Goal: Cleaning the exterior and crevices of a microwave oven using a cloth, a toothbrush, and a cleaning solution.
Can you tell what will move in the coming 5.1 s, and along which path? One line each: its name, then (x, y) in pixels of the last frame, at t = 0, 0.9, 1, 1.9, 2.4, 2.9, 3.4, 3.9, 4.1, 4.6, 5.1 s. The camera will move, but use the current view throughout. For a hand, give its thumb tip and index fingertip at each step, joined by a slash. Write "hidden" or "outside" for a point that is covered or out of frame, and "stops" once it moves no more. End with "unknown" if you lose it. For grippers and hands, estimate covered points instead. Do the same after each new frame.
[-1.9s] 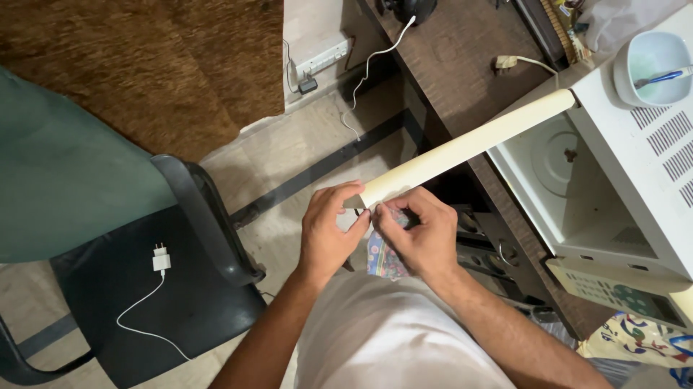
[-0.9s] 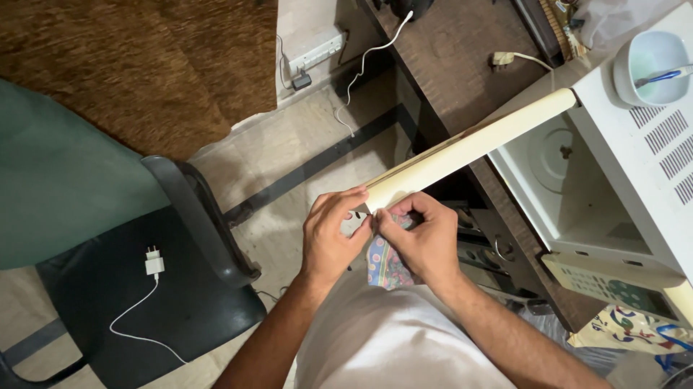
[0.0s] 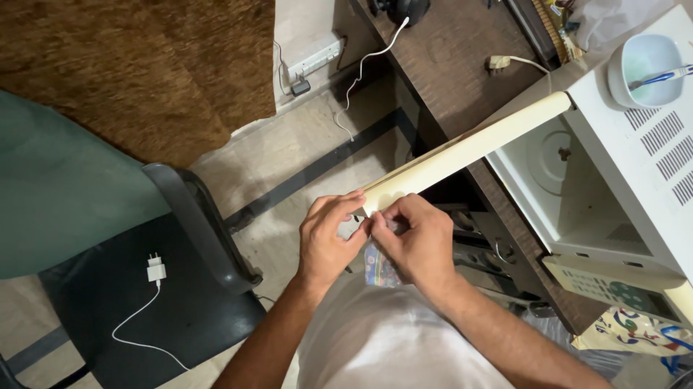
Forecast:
pink and red patterned cloth: (382, 260) (404, 236) (388, 250) (385, 231) (409, 203) (488, 164) (508, 164) (512, 131) (546, 102) (421, 157) (394, 219)
left hand: (368, 220)/(362, 197) (362, 219)/(357, 197) (361, 221)/(356, 198) (363, 218)/(356, 194) (366, 216)/(356, 186) (375, 216)/(363, 187) (370, 220)/(351, 190) (361, 221)/(334, 197) (368, 224)/(342, 200) (385, 227)/(337, 205) (378, 236)/(325, 199)
right hand: (379, 215)/(391, 218) (413, 194)/(427, 199) (395, 205)/(406, 208) (397, 191)/(406, 191) (417, 167)/(425, 164) (502, 119)/(511, 130) (431, 144)/(446, 147) (503, 93)/(512, 102) (466, 103)/(484, 115) (340, 185)/(357, 193) (384, 259)/(390, 259)

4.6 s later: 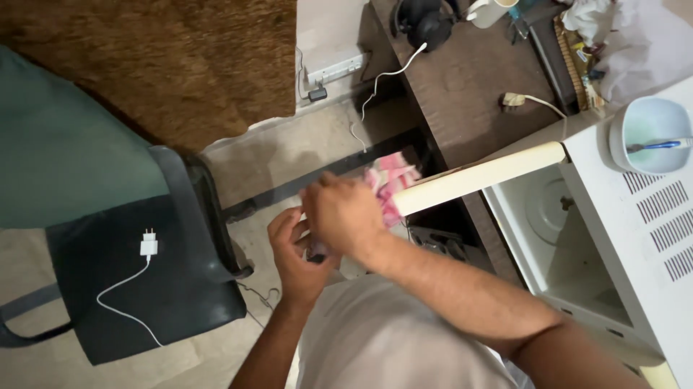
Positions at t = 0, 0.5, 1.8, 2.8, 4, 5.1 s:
pink and red patterned cloth: (388, 184) (337, 238) (453, 276) (446, 167) (498, 147) (457, 309)
left hand: (344, 245)/(296, 214) (333, 252)/(286, 207) (380, 302)/(382, 288) (338, 211)/(317, 191) (340, 217)/(315, 201) (385, 295)/(378, 285)
right hand: (304, 196)/(320, 207) (316, 275)/(323, 277) (488, 291)/(483, 268) (394, 186)/(399, 168) (435, 142)/(446, 152) (484, 304)/(485, 303)

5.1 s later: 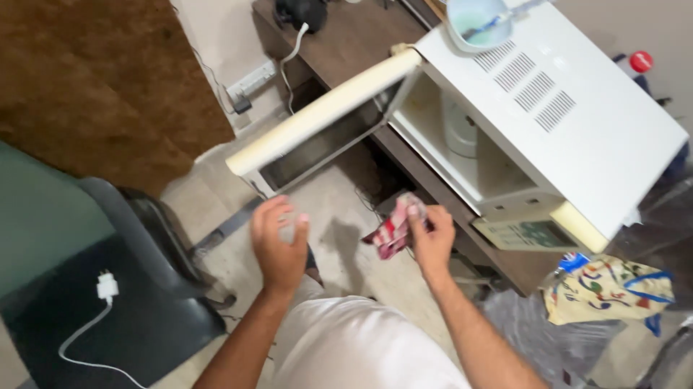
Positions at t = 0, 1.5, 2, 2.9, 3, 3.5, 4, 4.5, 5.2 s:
pink and red patterned cloth: (396, 226) (424, 101) (507, 51) (585, 87) (579, 109) stops
light blue square bowl: (479, 22) (487, 36) (582, 131) (584, 186) (581, 187) (510, 242) (506, 254) (515, 220) (522, 196)
blue and white toothbrush: (507, 15) (516, 35) (618, 132) (621, 198) (618, 200) (545, 259) (545, 281) (567, 265) (567, 205)
left hand: (304, 218)/(292, 207) (433, 66)/(422, 81) (533, 47)/(526, 24) (616, 125)/(633, 84) (615, 140)/(603, 112) (523, 207)/(523, 204) (524, 222)/(520, 217) (543, 184)/(535, 181) (548, 143)/(548, 158)
right hand: (415, 209)/(418, 211) (518, 48)/(510, 41) (619, 146)/(609, 134) (617, 213)/(612, 200) (615, 216)/(611, 203) (622, 285)/(575, 266) (565, 301)/(576, 294) (593, 282)/(593, 265) (583, 218)/(585, 205)

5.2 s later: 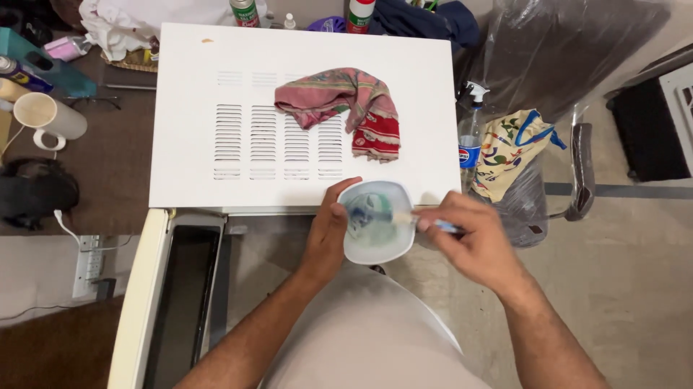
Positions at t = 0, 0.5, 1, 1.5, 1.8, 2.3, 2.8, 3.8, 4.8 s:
light blue square bowl: (376, 221) (369, 207) (375, 186) (367, 175) (333, 169) (339, 166) (351, 176) stops
blue and white toothbrush: (407, 218) (425, 203) (441, 170) (454, 160) (478, 176) (459, 202) (471, 200) (480, 205) (495, 202)
left hand: (337, 206)/(359, 183) (338, 188)/(351, 168) (349, 174)/(351, 157) (342, 168)/(341, 153) (304, 165)/(299, 154) (305, 168)/(301, 165) (412, 223)/(404, 223) (421, 222)/(414, 226) (428, 223)/(425, 221)
right hand: (426, 225)/(417, 211) (442, 219)/(437, 203) (459, 179)/(455, 166) (476, 169)/(465, 157) (502, 177)/(490, 177) (477, 204)/(462, 196) (488, 200)/(475, 193) (499, 205)/(485, 197) (512, 208)/(498, 200)

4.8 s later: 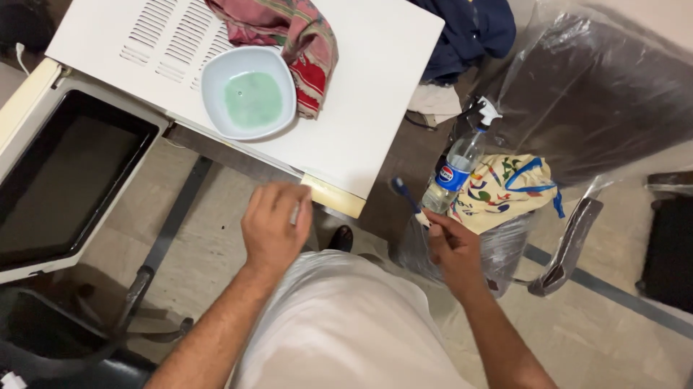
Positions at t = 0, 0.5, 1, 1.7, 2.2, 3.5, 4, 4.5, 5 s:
blue and white toothbrush: (420, 216) (364, 249) (346, 255) (344, 245) (343, 241) (335, 256) (335, 250) (335, 254) (336, 258)
left hand: (307, 195)/(301, 191) (350, 231)/(353, 201) (355, 231)/(349, 208) (357, 234)/(345, 213) (359, 236)/(345, 216) (360, 245)/(346, 217) (346, 234)/(343, 214) (344, 231)/(346, 212) (339, 228)/(345, 209)
right hand: (432, 229)/(425, 216) (371, 260)/(367, 244) (348, 266)/(351, 242) (347, 253)/(346, 235) (344, 249)/(344, 234) (339, 264)/(339, 246) (335, 260)/(338, 243) (335, 264)/(339, 245) (337, 270)/(342, 247)

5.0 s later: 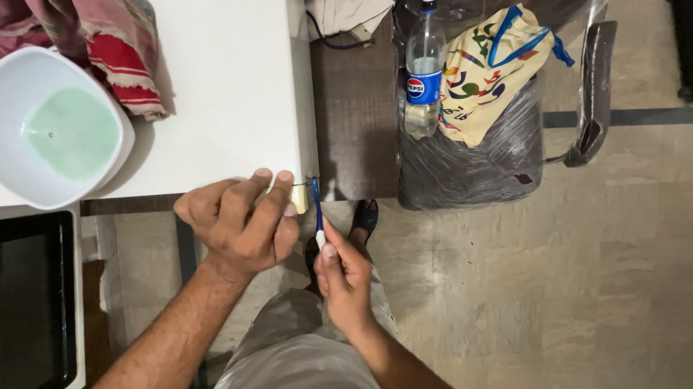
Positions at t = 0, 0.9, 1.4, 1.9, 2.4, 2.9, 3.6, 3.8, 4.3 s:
blue and white toothbrush: (321, 236) (316, 200) (322, 190) (315, 144) (322, 139) (319, 146) (316, 56) (316, 112) (311, 57)
left hand: (289, 203)/(285, 174) (290, 181)/(279, 175) (288, 173)/(280, 170) (288, 178)/(280, 169) (288, 176)/(281, 167) (287, 178)/(277, 171) stops
right hand: (328, 249)/(323, 219) (324, 210)/(315, 184) (327, 204)/(319, 175) (324, 154)/(317, 124) (328, 153)/(318, 129) (326, 162)/(317, 133) (325, 84)/(320, 59) (324, 123)/(318, 87) (318, 71)/(311, 39)

